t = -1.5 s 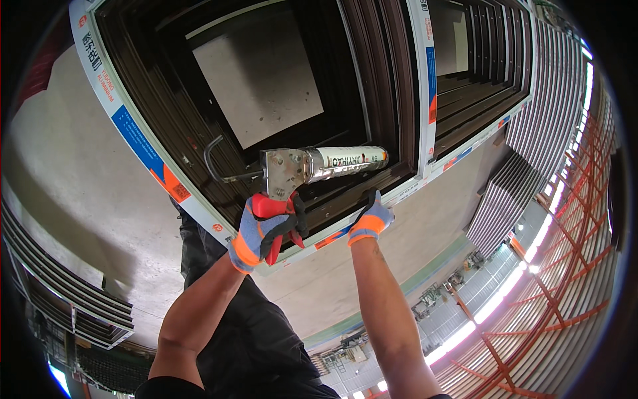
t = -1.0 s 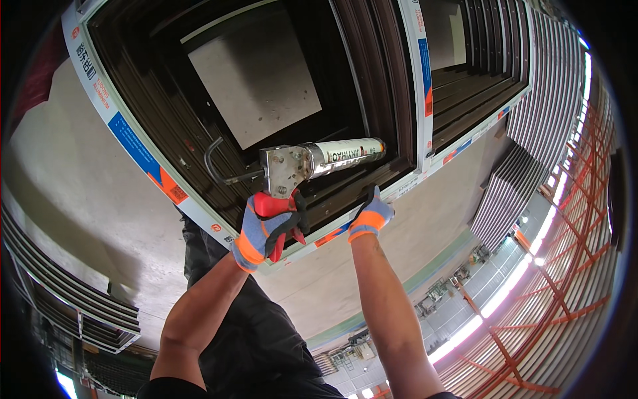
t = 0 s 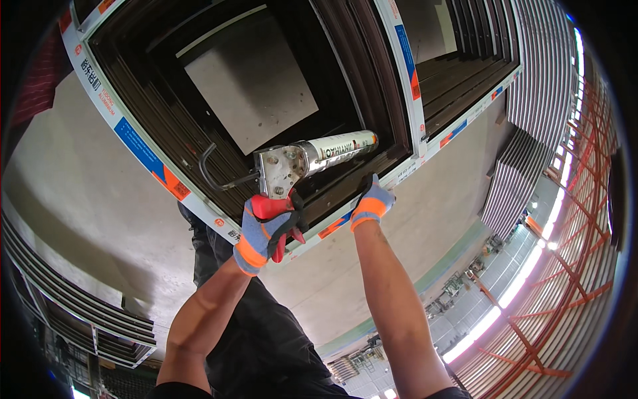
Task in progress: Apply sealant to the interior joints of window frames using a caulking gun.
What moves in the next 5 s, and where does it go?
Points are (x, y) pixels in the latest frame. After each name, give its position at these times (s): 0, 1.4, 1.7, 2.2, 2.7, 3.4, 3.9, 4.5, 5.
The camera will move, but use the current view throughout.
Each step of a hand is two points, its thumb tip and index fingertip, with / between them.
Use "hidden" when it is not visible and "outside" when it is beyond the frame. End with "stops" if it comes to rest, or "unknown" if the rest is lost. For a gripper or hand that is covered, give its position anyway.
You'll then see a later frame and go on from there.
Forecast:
caulking gun with red handle and sealant cartridge: (306, 159) (346, 305) (406, 290) (449, 277) (461, 175) (491, 104) (481, 62) (454, 7) (450, 3)
left hand: (293, 213)/(296, 219) (313, 343)/(328, 334) (378, 322)/(396, 306) (431, 283)/(438, 269) (492, 185)/(487, 179) (449, 81)/(439, 71) (273, 4)/(257, 8) (286, 18)/(271, 22) (282, 25)/(266, 22)
right hand: (375, 172)/(383, 181) (313, 308)/(329, 280) (372, 324)/(377, 301) (432, 310)/(433, 286) (448, 238)/(449, 201) (496, 153)/(492, 129) (494, 106)/(486, 90) (480, 58)/(469, 43) (475, 48)/(462, 33)

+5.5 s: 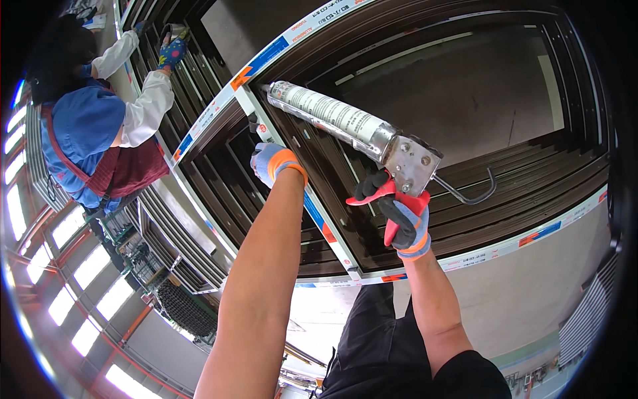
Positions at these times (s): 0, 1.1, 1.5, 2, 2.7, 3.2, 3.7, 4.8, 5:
caulking gun with red handle and sealant cartridge: (372, 138) (370, 147) (394, 146) (375, 131) (370, 125) (374, 127) (369, 128) (429, 167) (471, 207)
left hand: (275, 161)/(266, 158) (276, 160)/(267, 158) (269, 161)/(260, 160) (258, 171)/(247, 161) (261, 167)/(250, 159) (268, 172)/(258, 164) (263, 166)/(251, 157) (280, 156)/(271, 152) (284, 158)/(273, 152)
right hand: (386, 205)/(376, 187) (384, 216)/(378, 194) (402, 219)/(394, 189) (389, 184)/(375, 165) (384, 179)/(373, 166) (384, 181)/(374, 173) (377, 184)/(373, 170) (438, 237)/(441, 212) (471, 275)/(477, 239)

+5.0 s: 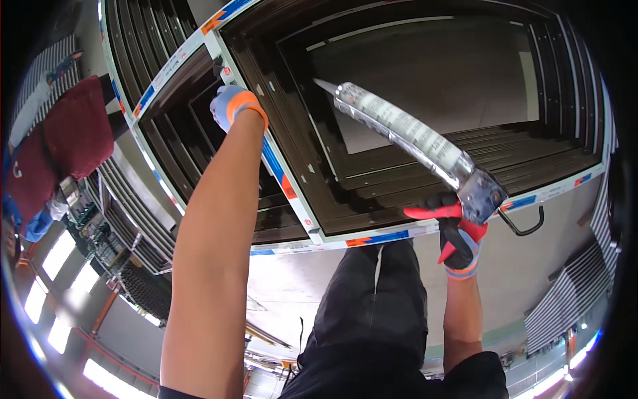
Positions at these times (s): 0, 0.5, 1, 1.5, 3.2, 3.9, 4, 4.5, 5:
caulking gun with red handle and sealant cartridge: (444, 162) (462, 235) (441, 221) (428, 215) (434, 183) (401, 168) (404, 167) (397, 163) (399, 166)
left hand: (244, 115)/(234, 108) (236, 94)/(230, 94) (228, 89)/(227, 91) (225, 87)/(224, 91) (219, 94)/(219, 102) (215, 125)/(209, 116) (215, 126)/(208, 117) (210, 126)/(204, 123) (213, 127)/(207, 123)
right hand: (447, 234)/(451, 197) (482, 291)/(482, 248) (478, 263)/(463, 241) (470, 248)/(454, 231) (485, 223)/(465, 194) (446, 182)/(441, 185) (446, 182)/(439, 183) (439, 177)/(424, 174) (440, 182)/(420, 172)

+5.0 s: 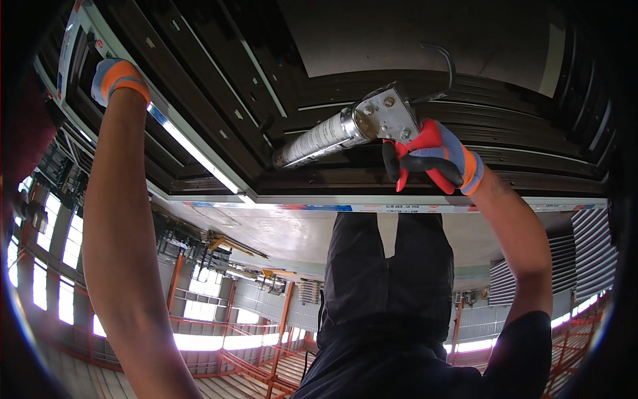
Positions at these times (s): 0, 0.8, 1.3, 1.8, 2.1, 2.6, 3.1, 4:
caulking gun with red handle and sealant cartridge: (348, 128) (344, 134) (343, 138) (338, 148) (407, 163) (520, 238) (528, 225) (603, 200)
left hand: (128, 82)/(122, 78) (131, 82)/(124, 74) (134, 73)/(127, 65) (143, 57)/(133, 56) (128, 49)/(133, 44) (107, 38)/(101, 53) (475, 281)/(505, 247) (567, 252)/(590, 208)
right hand: (405, 166)/(381, 139) (401, 175)/(382, 150) (407, 183)/(390, 158) (405, 202)/(393, 160) (458, 248)/(439, 195) (487, 294)/(499, 253) (483, 261)/(499, 253) (578, 235)/(594, 218)

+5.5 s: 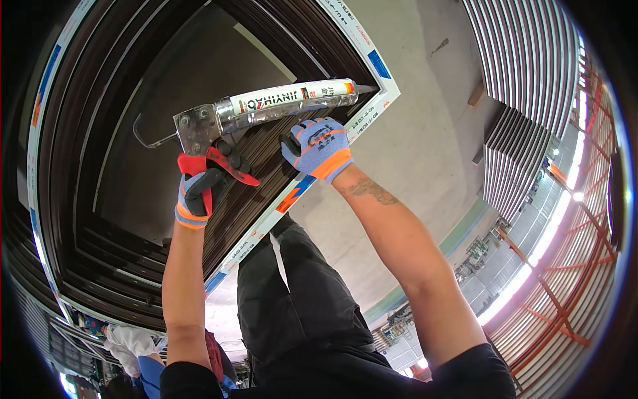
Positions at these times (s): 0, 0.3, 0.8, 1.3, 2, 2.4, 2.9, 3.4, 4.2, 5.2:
caulking gun with red handle and sealant cartridge: (237, 112) (234, 115) (235, 115) (232, 118) (209, 127) (230, 119) (238, 115) (234, 116) (235, 116) (182, 146)
left hand: (215, 180)/(226, 147) (212, 180)/(224, 150) (218, 182)/(227, 152) (212, 186)/(221, 156) (193, 190)/(206, 160) (218, 176)/(232, 153) (225, 173)/(237, 151) (223, 173)/(235, 151) (223, 174)/(232, 153) (200, 225)/(196, 179)
right hand: (284, 149)/(300, 139) (285, 145)/(301, 138) (286, 143)/(301, 138) (286, 142)/(301, 136) (296, 140)/(310, 136) (297, 140)/(312, 140) (299, 142)/(312, 139) (297, 141)/(310, 138) (295, 141)/(310, 138) (289, 139)/(304, 133)

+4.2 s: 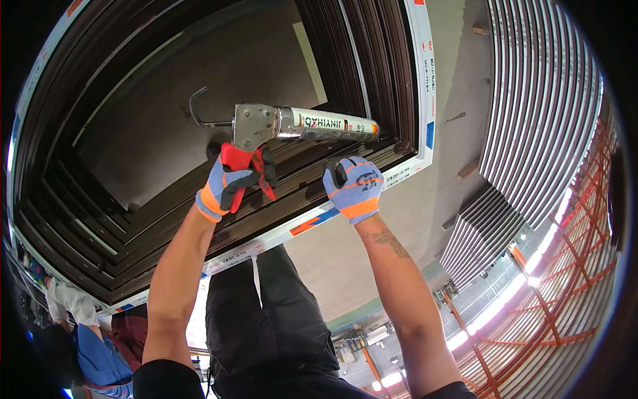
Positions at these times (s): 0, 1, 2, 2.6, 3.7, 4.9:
caulking gun with red handle and sealant cartridge: (289, 123) (231, 130) (257, 100) (277, 74) (277, 68) (271, 76)
left hand: (256, 177)/(268, 157) (219, 225)/(228, 172) (319, 165)/(284, 115) (339, 131)/(307, 91) (341, 117)/(317, 90) (340, 126)/(313, 97)
right hand: (327, 169)/(342, 172) (322, 164)/(335, 163) outside outside stops

